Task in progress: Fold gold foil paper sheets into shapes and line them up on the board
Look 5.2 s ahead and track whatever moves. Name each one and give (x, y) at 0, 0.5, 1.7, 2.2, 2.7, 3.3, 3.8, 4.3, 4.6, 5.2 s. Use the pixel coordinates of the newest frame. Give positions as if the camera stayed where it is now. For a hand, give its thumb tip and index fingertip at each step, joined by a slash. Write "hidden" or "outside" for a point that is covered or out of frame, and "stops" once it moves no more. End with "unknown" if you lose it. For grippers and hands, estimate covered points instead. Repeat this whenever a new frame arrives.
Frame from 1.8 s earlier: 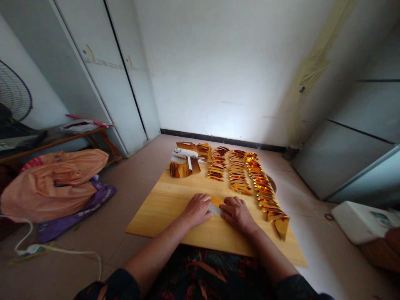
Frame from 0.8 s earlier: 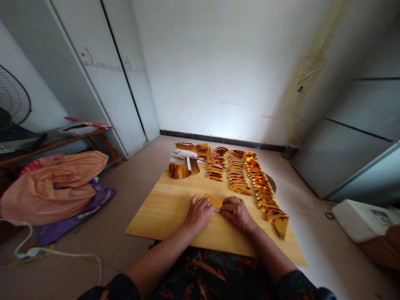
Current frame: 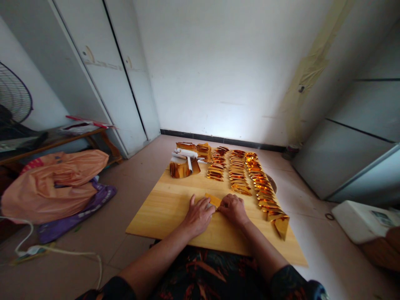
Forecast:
left hand: (210, 214)/(214, 212) (210, 215)/(215, 213) (208, 213)/(212, 211) (207, 214)/(213, 211) (208, 214)/(212, 211) (210, 210)/(211, 214) (209, 210)/(210, 214) (208, 211)/(209, 215) (206, 213)/(210, 216) (202, 217)/(210, 211)
right hand: (220, 207)/(222, 208) (222, 207)/(222, 207) (217, 212)/(212, 212) (216, 212)/(213, 212) (215, 212)/(213, 211) (214, 205)/(215, 209) (214, 210)/(213, 211) (214, 207)/(213, 210) (212, 204)/(213, 206) (210, 203)/(212, 204)

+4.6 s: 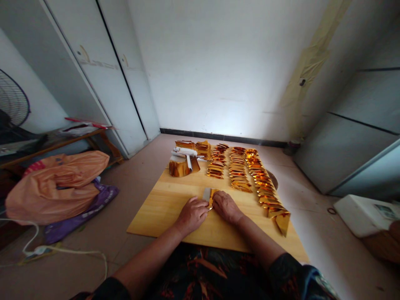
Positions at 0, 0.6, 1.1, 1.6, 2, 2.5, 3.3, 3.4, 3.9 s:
left hand: (206, 211)/(211, 213) (202, 214)/(210, 209) (203, 214)/(212, 209) (205, 213)/(212, 210) (210, 212)/(210, 211) (204, 202)/(205, 204) (200, 203)/(202, 204) (199, 203)/(202, 203) (204, 202)/(203, 204)

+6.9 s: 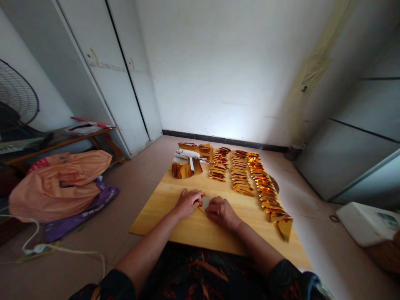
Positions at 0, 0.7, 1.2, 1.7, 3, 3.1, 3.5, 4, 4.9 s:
right hand: (208, 215)/(205, 212) (206, 208)/(204, 210) (205, 207)/(203, 210) (205, 205)/(203, 205) (205, 205)/(206, 204) (204, 206)/(206, 206) (204, 206)/(204, 209) (202, 214)/(202, 215) (210, 207)/(210, 210)

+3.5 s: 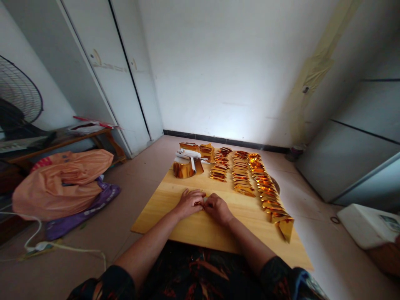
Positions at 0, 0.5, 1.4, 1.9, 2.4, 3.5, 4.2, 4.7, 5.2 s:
left hand: (201, 207)/(202, 206) (195, 207)/(202, 207) (202, 207)/(208, 204) (202, 203)/(202, 204) (201, 195)/(204, 192) (200, 196)/(204, 193) (200, 197)/(206, 194) (206, 200)/(210, 196) (205, 200)/(208, 196)
right hand: (205, 205)/(205, 208) (203, 213)/(203, 214) (210, 206)/(211, 209) (209, 207)/(212, 207) (216, 200)/(215, 203) (217, 198)/(217, 198) (217, 198)/(214, 201) (218, 195)/(217, 196) (210, 199)/(216, 195)

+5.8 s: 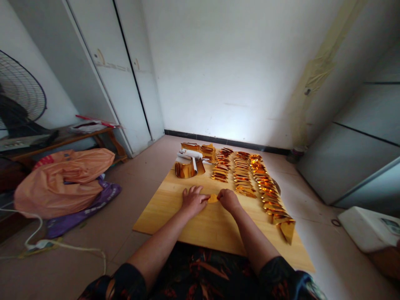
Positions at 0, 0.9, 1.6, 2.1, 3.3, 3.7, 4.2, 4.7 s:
gold foil paper sheet: (212, 198) (214, 197) (210, 197) (204, 198) (212, 198) stops
left hand: (206, 201)/(210, 197) (210, 198)/(215, 197) (209, 199)/(213, 199) (203, 199)/(199, 194) (204, 200)/(209, 196) stops
right hand: (222, 198)/(218, 199) (220, 198)/(217, 200) (216, 194)/(212, 192) (208, 199)/(211, 195) (219, 195)/(217, 193) (208, 202)/(214, 194) (220, 200)/(216, 197) (214, 200)/(211, 199)

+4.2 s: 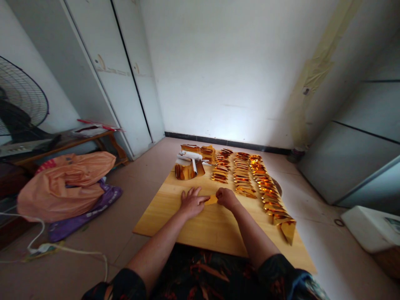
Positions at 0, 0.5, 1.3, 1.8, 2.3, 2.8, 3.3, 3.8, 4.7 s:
gold foil paper sheet: (212, 200) (211, 199) (212, 196) (213, 197) (212, 196) (213, 196) (213, 195) (213, 194) (218, 185)
left hand: (203, 204)/(210, 198) (206, 201)/(210, 197) (211, 199)/(211, 195) (210, 199)/(211, 194) (211, 199)/(211, 195) (210, 199)/(210, 196) (209, 198)/(211, 191) (211, 197)/(211, 188) (210, 188)/(212, 186)
right hand: (221, 201)/(216, 198) (215, 201)/(212, 201) (216, 199)/(216, 201) (217, 198)/(217, 200) (216, 197)/(216, 200) (219, 197)/(218, 200) (219, 196)/(218, 200) (221, 194)/(220, 198) (226, 187)/(225, 189)

